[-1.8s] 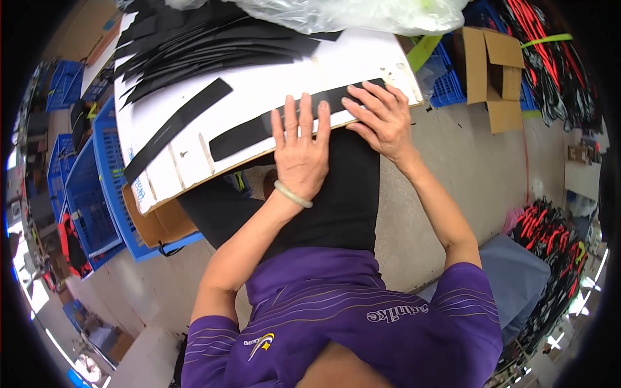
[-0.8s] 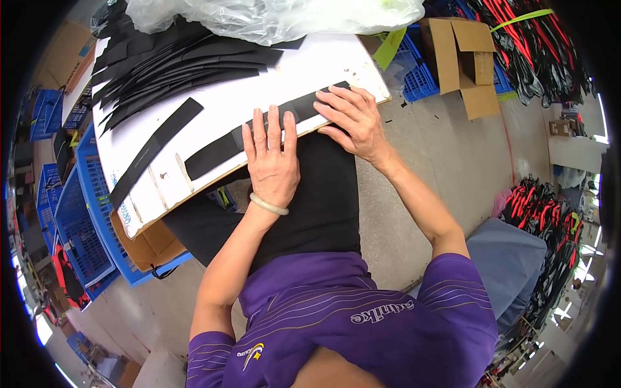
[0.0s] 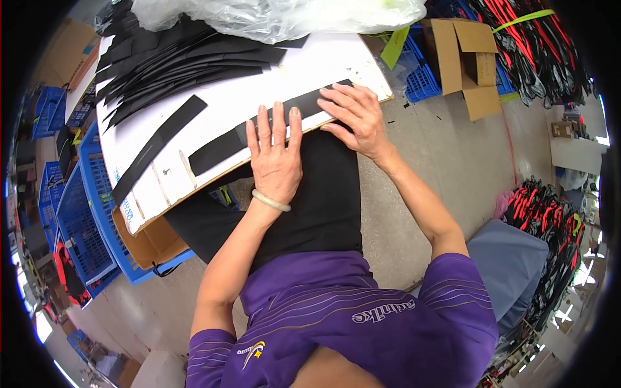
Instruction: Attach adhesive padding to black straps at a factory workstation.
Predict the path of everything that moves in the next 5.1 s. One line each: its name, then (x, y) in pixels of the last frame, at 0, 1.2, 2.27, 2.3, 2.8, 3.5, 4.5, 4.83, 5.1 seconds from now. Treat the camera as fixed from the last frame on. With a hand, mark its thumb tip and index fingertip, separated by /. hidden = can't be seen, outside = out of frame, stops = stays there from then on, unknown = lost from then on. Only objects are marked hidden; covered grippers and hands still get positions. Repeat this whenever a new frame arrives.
black fabric strap: (272, 122) (267, 126) (273, 126) (273, 126) (274, 124) (271, 144) (153, 148) (151, 154) (153, 149)
left hand: (291, 147)/(296, 111) (298, 142)/(300, 113) (314, 141)/(307, 109) (314, 141)/(307, 109) (304, 147)/(293, 115) (286, 145)/(286, 125) (141, 159)/(136, 148) (134, 176)/(128, 171) (136, 175)/(132, 174)
right hand: (327, 127)/(324, 104) (302, 105)/(290, 87) (213, 155)/(216, 146) (212, 154)/(215, 146) (203, 164)/(205, 155) (249, 65)/(248, 65) (155, 141)/(141, 129) (153, 147)/(156, 129) (159, 153)/(160, 137)

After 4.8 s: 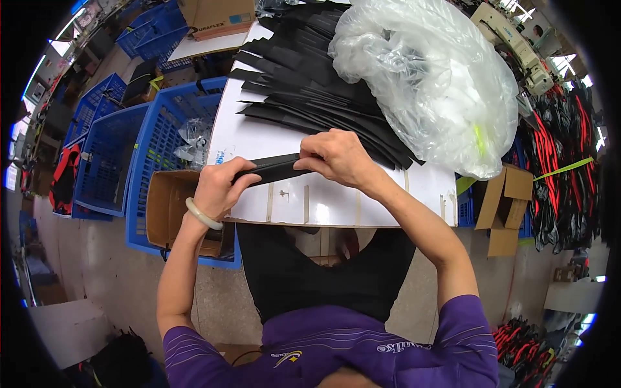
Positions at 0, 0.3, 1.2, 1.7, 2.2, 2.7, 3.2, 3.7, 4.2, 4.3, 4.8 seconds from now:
black fabric strap: hidden hidden (305, 85) (307, 68) (331, 110) (311, 144) (320, 144) (348, 151) (328, 177) (327, 178) (335, 180)
left hand: (259, 176)/(256, 167) (264, 177)/(259, 173) (269, 180)/(267, 170) (264, 176)/(265, 165) (279, 178)/(278, 157) (323, 142)/(331, 137) (300, 111)/(327, 120) (354, 131)/(359, 153) (324, 141)/(331, 165) (321, 144)/(326, 169) (334, 150)/(340, 176)
right hand: (297, 169)/(310, 158) (296, 176)/(307, 165) (343, 101)/(344, 100) (343, 83)/(345, 79) (352, 122)/(350, 119) (340, 184)/(346, 186) (348, 180)/(363, 161) (361, 194)/(375, 180) (445, 98)/(443, 89) (446, 98)/(442, 92) (449, 102)/(446, 96)

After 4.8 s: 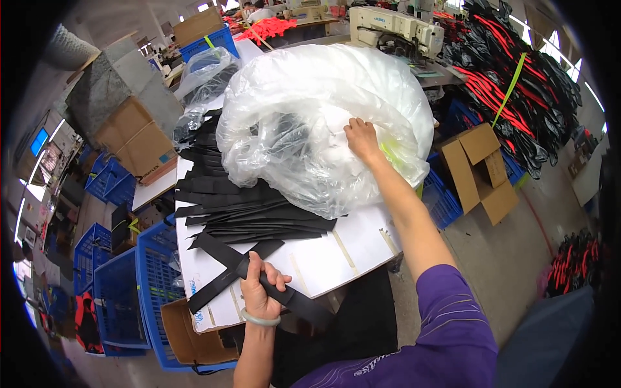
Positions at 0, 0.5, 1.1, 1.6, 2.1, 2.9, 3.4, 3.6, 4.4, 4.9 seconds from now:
black fabric strap: (260, 275) (258, 271) (225, 292) (231, 300) (207, 300) (189, 342) (182, 354) (181, 351) (199, 311) (214, 287)
white padding piece: (342, 136) (289, 257) (245, 283) (257, 305) (260, 306) (237, 329) (228, 335) (224, 330) (235, 315) (254, 289)
left hand: (248, 254)/(263, 271) (285, 265)/(282, 244) (254, 284)/(250, 285) (190, 280)/(211, 286) (195, 286)/(215, 293) (169, 331)/(189, 329) (165, 344)/(183, 341) (164, 343)/(181, 336) (175, 300)/(193, 301) (189, 281)/(210, 279)
right hand: (353, 135)/(347, 133) (293, 248)/(292, 250) (256, 298)/(263, 290) (266, 310)/(274, 302) (258, 308)/(267, 301) (237, 327)/(230, 319) (238, 342)/(224, 328) (238, 334)/(232, 329) (249, 319)/(245, 315) (263, 303)/(261, 289)

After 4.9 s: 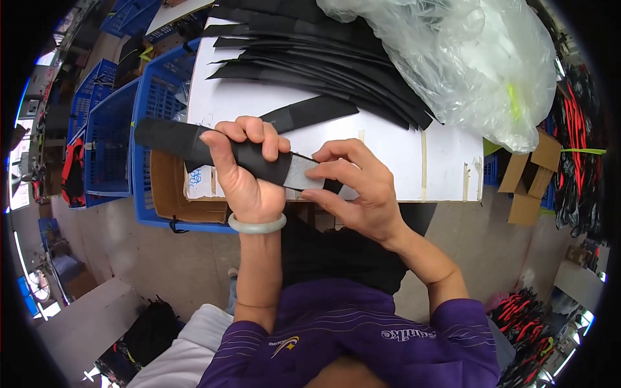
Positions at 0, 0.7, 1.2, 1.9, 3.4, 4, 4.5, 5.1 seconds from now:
black fabric strap: (238, 155) (269, 128) (281, 127) (278, 145) (325, 168) (328, 188) (392, 172) (389, 172)
white padding piece: (305, 174) (323, 159) (328, 155) hidden hidden hidden hidden hidden
left hand: (196, 137)/(235, 138) (222, 109)/(263, 117) (245, 97)/(282, 113) (240, 110)/(277, 131) (350, 178)/(367, 198) (346, 186)/(359, 182) (380, 220)/(408, 188) (390, 201)/(411, 179)
right hand: (309, 199)/(317, 178) (334, 179)/(341, 171) (332, 171)/(338, 163) (322, 213)/(324, 179) (356, 228)/(368, 216) (377, 217)/(376, 210) (408, 191)/(419, 169) (415, 201)/(425, 181)

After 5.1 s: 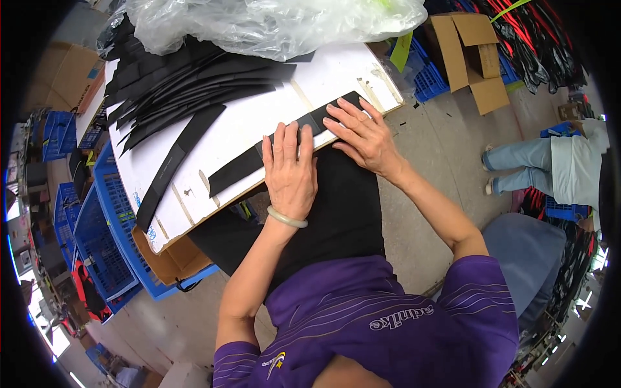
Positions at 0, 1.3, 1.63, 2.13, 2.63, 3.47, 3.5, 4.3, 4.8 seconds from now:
black fabric strap: (289, 136) (273, 151) (289, 137) (281, 146) (289, 139) (286, 141) stops
left hand: (311, 161)/(309, 128) (310, 153)/(309, 124) (312, 154)/(310, 123) (312, 152)/(311, 124) (306, 157)/(307, 125) (308, 149)/(310, 123) (308, 149)/(309, 124) (317, 149)/(313, 124) (319, 147)/(314, 121)
right hand: (339, 145)/(328, 122) (304, 103)/(300, 88) (348, 108)/(343, 88) (349, 103)/(358, 91) (346, 104)/(354, 93) (359, 95)/(371, 86) (359, 95)/(372, 87) (360, 94)/(371, 85) (364, 94)/(377, 83)

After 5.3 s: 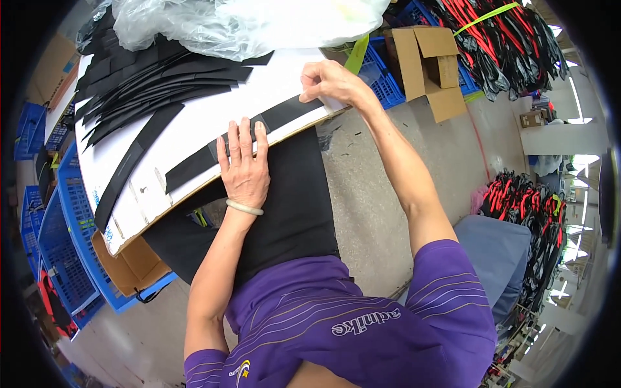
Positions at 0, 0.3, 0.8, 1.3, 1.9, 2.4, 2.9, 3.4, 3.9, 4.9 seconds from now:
black fabric strap: (241, 136) (236, 141) (228, 141) (198, 171) (111, 160) (128, 162) (107, 177) stops
black fabric strap: hidden hidden hidden hidden hidden (121, 80) (92, 95) (138, 132) (162, 81) (193, 147)
left hand: (254, 152)/(259, 124) (262, 157)/(262, 131) (275, 150)/(273, 119) (189, 181)/(183, 167) (121, 183)/(116, 177) (135, 186)/(125, 187) (125, 174)/(100, 164) (116, 121)/(131, 106) (133, 57)/(161, 51) (212, 132)/(214, 145)
right hand: (306, 100)/(318, 93) (234, 154)/(228, 127) (207, 219)/(187, 185) (258, 119)/(253, 114) (160, 142)/(150, 143) (158, 67)/(161, 61) (124, 78)/(131, 76) (166, 142)/(170, 139) (214, 111)/(226, 80) outside

